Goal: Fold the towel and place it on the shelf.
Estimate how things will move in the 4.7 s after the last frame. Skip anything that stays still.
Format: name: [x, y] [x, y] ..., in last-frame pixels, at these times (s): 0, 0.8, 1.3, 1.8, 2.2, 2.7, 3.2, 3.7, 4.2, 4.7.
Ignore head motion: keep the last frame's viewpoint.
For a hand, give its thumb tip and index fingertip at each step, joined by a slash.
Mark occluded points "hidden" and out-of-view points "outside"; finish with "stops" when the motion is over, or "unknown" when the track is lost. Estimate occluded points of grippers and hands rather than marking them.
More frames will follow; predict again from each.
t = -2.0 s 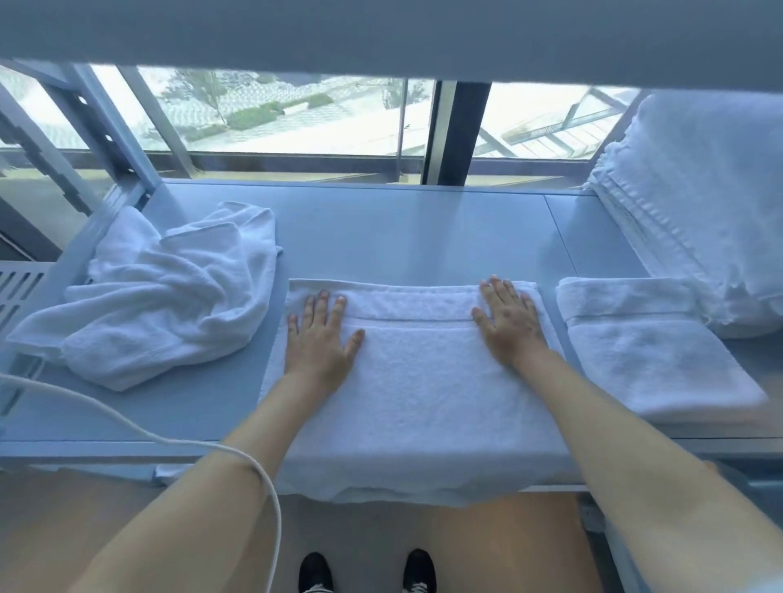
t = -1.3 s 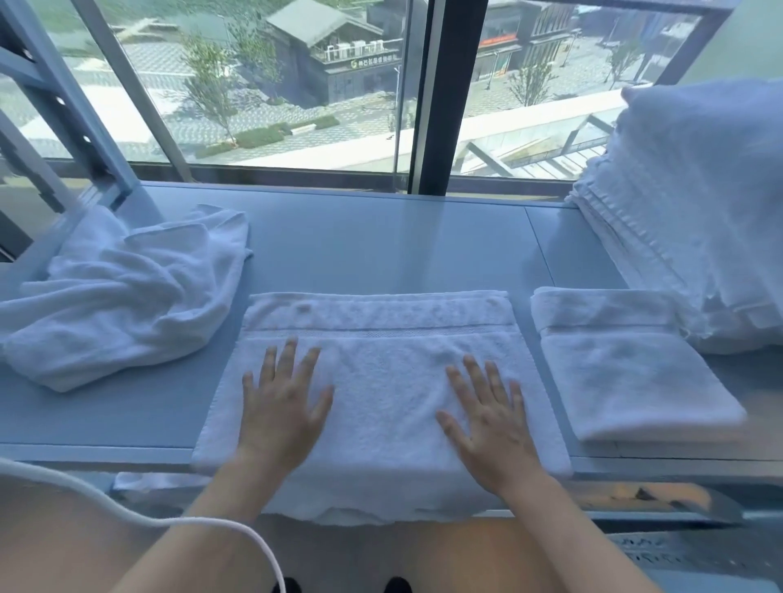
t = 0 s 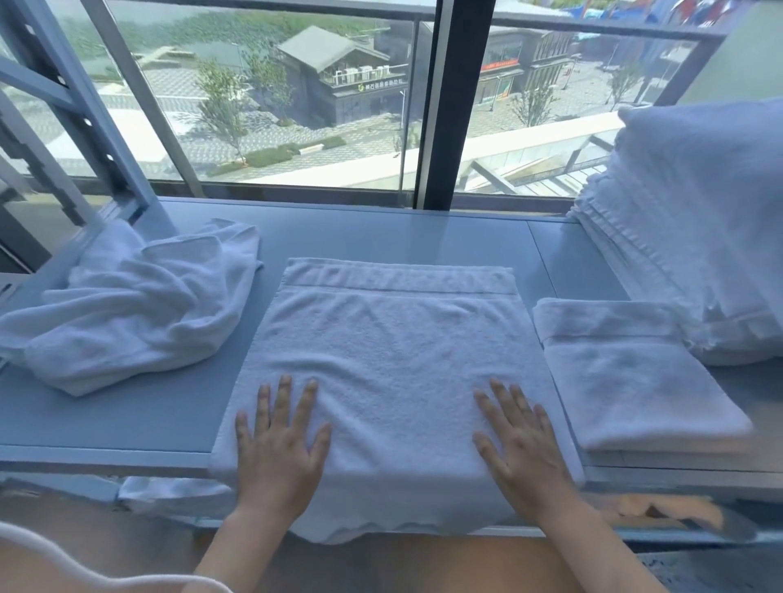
white hand towel: [395, 397] [393, 374] [395, 381] [397, 384] [398, 389] [393, 426] outside outside outside outside
left hand: [324, 426]/[309, 379] [333, 338]/[319, 307] [352, 417]/[349, 374] [348, 425]/[347, 380] [316, 467]/[313, 412] [296, 480]/[294, 460] outside outside outside [174, 514]/[199, 505]
right hand: [480, 431]/[480, 386] [461, 342]/[464, 311] [458, 344]/[462, 311] [477, 442]/[469, 395] [474, 491]/[471, 406] [501, 482]/[482, 443] outside outside outside [631, 519]/[641, 538]

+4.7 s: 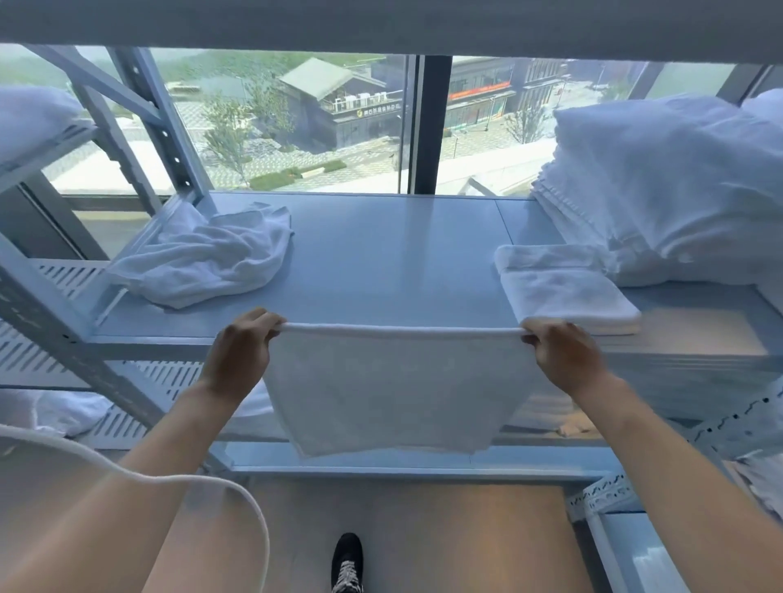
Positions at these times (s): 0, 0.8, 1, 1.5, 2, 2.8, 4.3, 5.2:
white hand towel: [398, 385] [384, 340] [386, 334] [390, 323] [391, 305] [386, 292] [387, 260] [388, 272]
left hand: [264, 335]/[278, 329] [290, 306]/[308, 283] [291, 304]/[310, 286] [359, 321]/[353, 296] [362, 276]/[356, 258] [350, 300]/[342, 281] [340, 311]/[354, 304] [287, 334]/[302, 322]
right hand: [534, 339]/[537, 345] [492, 307]/[480, 287] [422, 312]/[420, 292] [410, 315]/[411, 291] [409, 285]/[413, 264] [426, 293]/[429, 271] [451, 311]/[435, 292] [488, 355]/[473, 332]

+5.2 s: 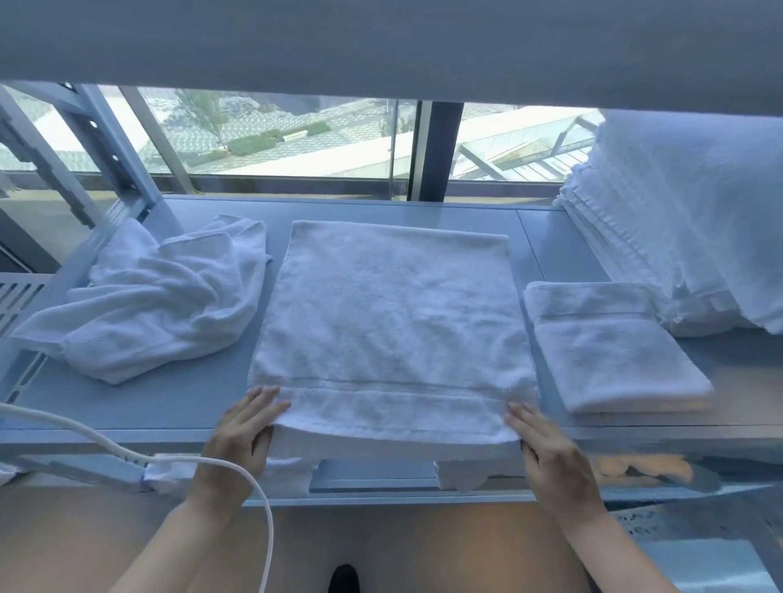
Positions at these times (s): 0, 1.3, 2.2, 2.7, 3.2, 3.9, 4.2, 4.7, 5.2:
white hand towel: [396, 333] [405, 342] [387, 362] [396, 376] [400, 386] [394, 389] [390, 398] [391, 400] [394, 404]
left hand: [265, 427]/[284, 405] [270, 442]/[285, 439] [349, 377]/[347, 351] [346, 396]/[342, 371] [341, 405]/[333, 363] [333, 410]/[326, 369] [324, 440]/[314, 398] [344, 452]/[333, 397] [308, 453]/[303, 399]
right hand: [527, 445]/[507, 415] [574, 449]/[553, 446] [411, 394]/[408, 370] [472, 391]/[474, 356] [454, 392]/[455, 354] [447, 403]/[452, 361] [446, 428]/[450, 384] [453, 452]/[453, 391] [486, 444]/[485, 397]

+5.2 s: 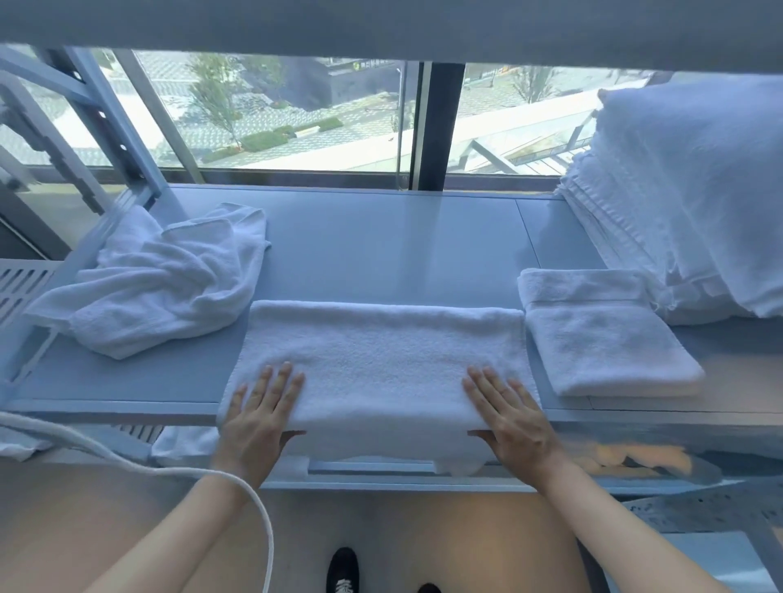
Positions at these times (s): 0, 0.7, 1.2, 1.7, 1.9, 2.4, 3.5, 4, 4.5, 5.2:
white hand towel: [383, 385] [350, 504] outside [396, 577] [391, 517] [372, 427] [371, 361] [377, 360] stops
left hand: [299, 430]/[295, 378] [182, 536]/[199, 533] outside [233, 532]/[244, 530] [217, 495]/[235, 499] [212, 389]/[246, 372] [345, 384]/[347, 351] [353, 388]/[354, 349] [365, 431]/[377, 379] [289, 427]/[319, 381]
right hand: [472, 425]/[472, 379] [534, 487]/[505, 470] outside [571, 526]/[572, 532] [568, 477]/[547, 476] [527, 374]/[505, 369] [404, 367]/[404, 337] [457, 364]/[461, 329] [409, 434]/[394, 378] [496, 423]/[459, 386]

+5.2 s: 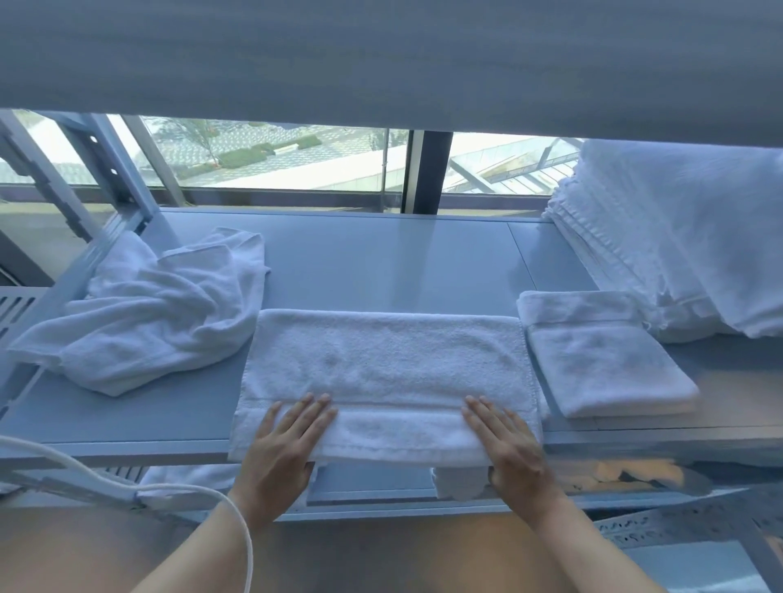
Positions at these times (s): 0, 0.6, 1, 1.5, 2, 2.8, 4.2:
white hand towel: [388, 386] [395, 339] [392, 359] [392, 369] [390, 375] [389, 378] [378, 393]
left hand: [300, 460]/[329, 410] [269, 250]/[293, 237] [279, 416]/[306, 380] [253, 413]/[282, 376] [307, 418]/[318, 400] [336, 387]/[330, 351] [290, 386]/[282, 352]
right hand: [510, 446]/[470, 410] [521, 254]/[501, 251] [528, 396]/[492, 370] [540, 407]/[506, 379] [510, 428]/[481, 395] [458, 349]/[461, 319] [427, 368]/[427, 333]

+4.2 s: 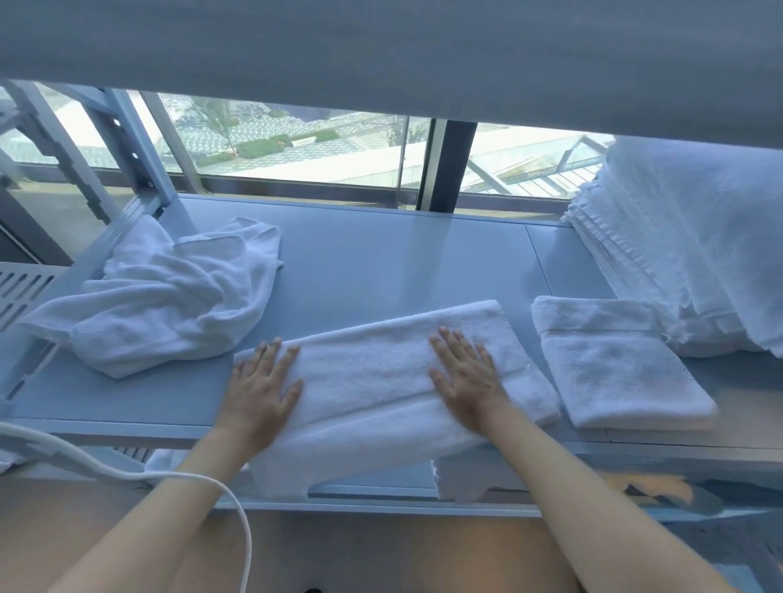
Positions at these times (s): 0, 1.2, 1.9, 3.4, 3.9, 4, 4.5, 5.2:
white hand towel: [385, 391] [398, 394] [404, 406] outside [445, 472] [436, 446] [393, 397] [424, 372]
left hand: [298, 379]/[291, 345] [380, 422]/[375, 376] [383, 453]/[381, 413] [347, 591]/[367, 559] [371, 432]/[373, 405] [349, 404]/[350, 374] [315, 399]/[346, 373] [356, 432]/[390, 395]
right hand: [436, 369]/[437, 334] [417, 406]/[410, 367] [422, 458]/[419, 403] [498, 565]/[488, 554] [483, 390]/[469, 381] [467, 359]/[450, 350] [405, 358]/[400, 351] [457, 439]/[430, 393]

